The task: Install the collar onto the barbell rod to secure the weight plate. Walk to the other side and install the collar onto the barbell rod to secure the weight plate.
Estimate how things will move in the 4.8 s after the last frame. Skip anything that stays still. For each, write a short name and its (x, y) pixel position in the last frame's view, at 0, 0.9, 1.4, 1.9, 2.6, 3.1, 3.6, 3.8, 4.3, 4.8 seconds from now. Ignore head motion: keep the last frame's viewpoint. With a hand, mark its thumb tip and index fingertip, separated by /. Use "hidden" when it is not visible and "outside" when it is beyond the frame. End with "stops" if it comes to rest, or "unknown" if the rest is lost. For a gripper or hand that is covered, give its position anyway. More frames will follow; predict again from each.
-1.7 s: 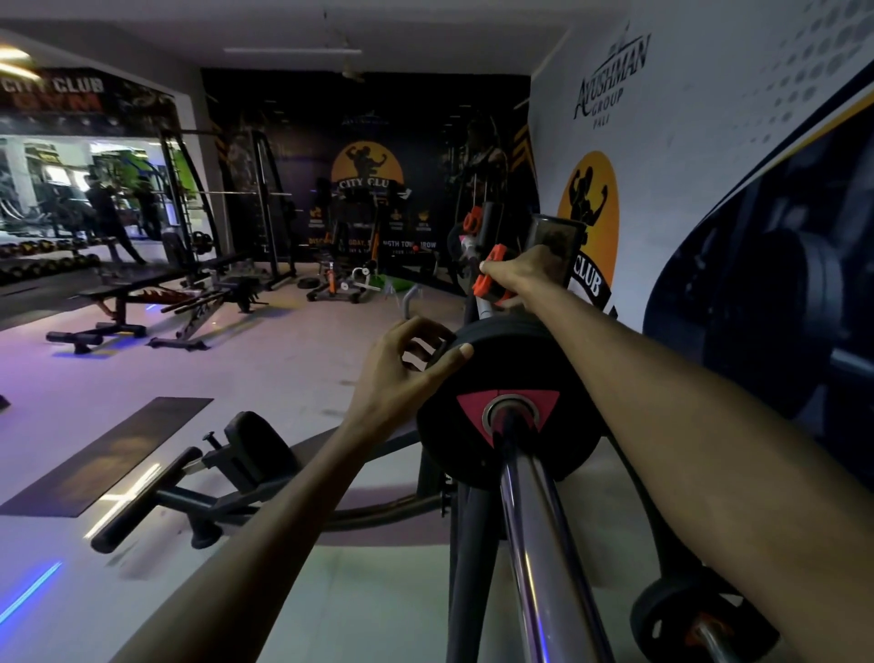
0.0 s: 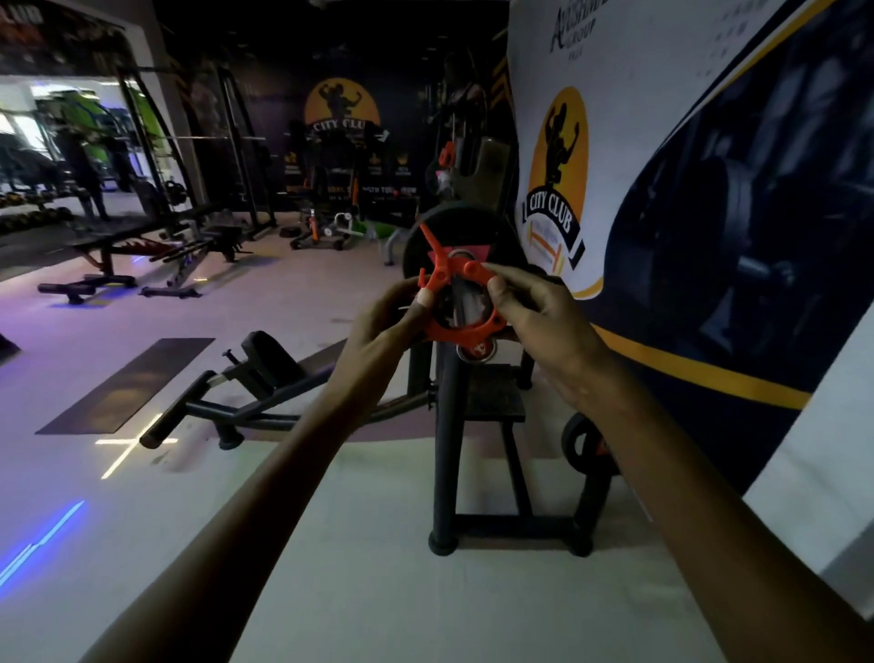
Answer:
orange-red barbell collar: (460, 294) (466, 294) (466, 257) (464, 256) (459, 260) (460, 262) (461, 262) (461, 262) hidden hidden
left hand: (432, 298)/(447, 291) (453, 300)/(443, 296) (458, 254)/(453, 265) (460, 217)/(453, 251) (447, 240)/(446, 254) (442, 251)/(439, 267) (374, 339)/(371, 340) (315, 372)/(313, 372) (128, 424)/(118, 421) outside
right hand: (487, 278)/(475, 261) (492, 305)/(488, 283) (480, 263)/(478, 255) (481, 253)/(476, 257) (479, 254)/(477, 250) (480, 257)/(480, 252) (430, 357)/(439, 348) (366, 379)/(377, 368) (186, 410)/(198, 393) (60, 379)/(72, 367)

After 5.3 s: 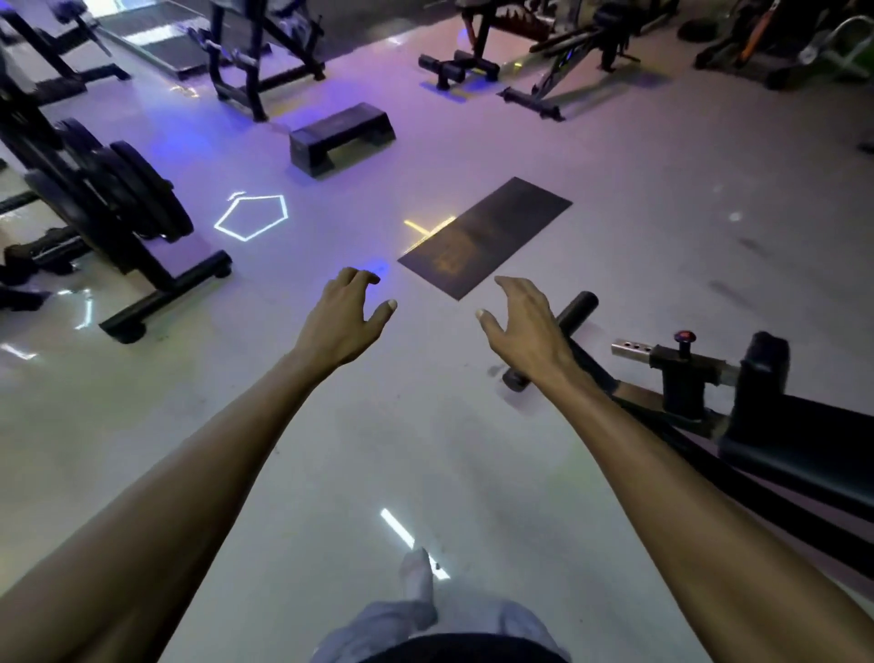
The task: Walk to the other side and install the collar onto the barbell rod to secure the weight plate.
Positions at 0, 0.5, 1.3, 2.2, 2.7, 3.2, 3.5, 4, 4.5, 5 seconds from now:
left hand: (390, 300)/(374, 281) (403, 161)/(390, 149) (545, 57)/(543, 49) (825, 3)/outside outside outside outside outside outside outside
right hand: (482, 310)/(499, 278) (464, 179)/(484, 158) (584, 78)/(606, 71) (855, 21)/outside outside outside outside outside outside outside

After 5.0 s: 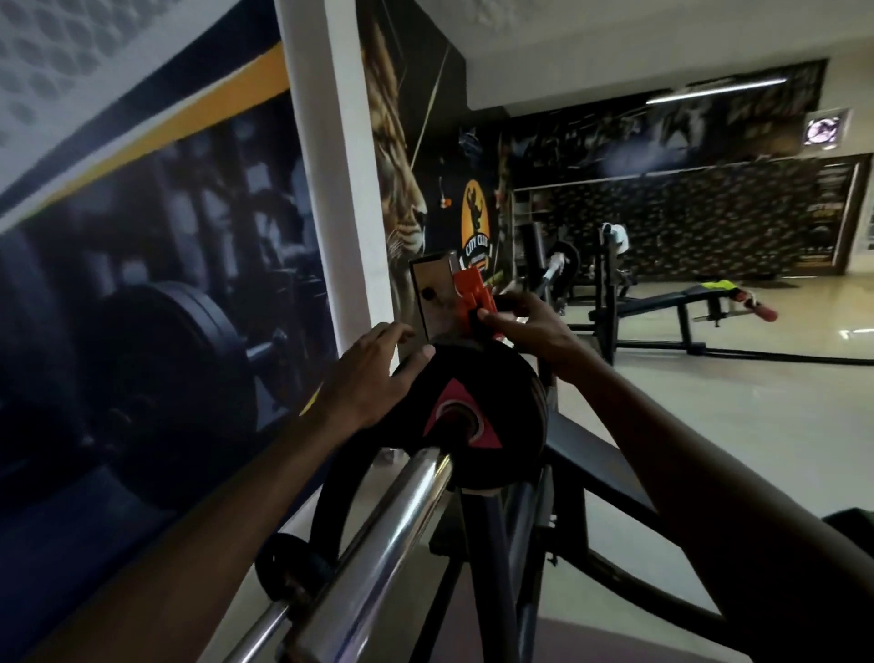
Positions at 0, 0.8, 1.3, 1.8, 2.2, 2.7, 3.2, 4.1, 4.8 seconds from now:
orange-red barbell collar: (477, 301) (490, 283) (444, 299) (316, 419) (316, 593) (362, 622) (434, 468) (465, 420) (461, 412)
left hand: (434, 347)/(418, 341) (434, 349)/(422, 352) (388, 311)/(404, 332) (178, 451)/(238, 434) (146, 661)/(216, 604) outside/(298, 591) (378, 480)/(383, 480) (451, 370)/(420, 422) (442, 371)/(452, 411)
right hand: (476, 314)/(492, 311) (475, 302)/(500, 283) (398, 342)/(455, 276) (226, 465)/(294, 403) outside/(275, 581) outside/(341, 629) (430, 505)/(433, 474) (475, 433)/(471, 423) (469, 428)/(466, 436)

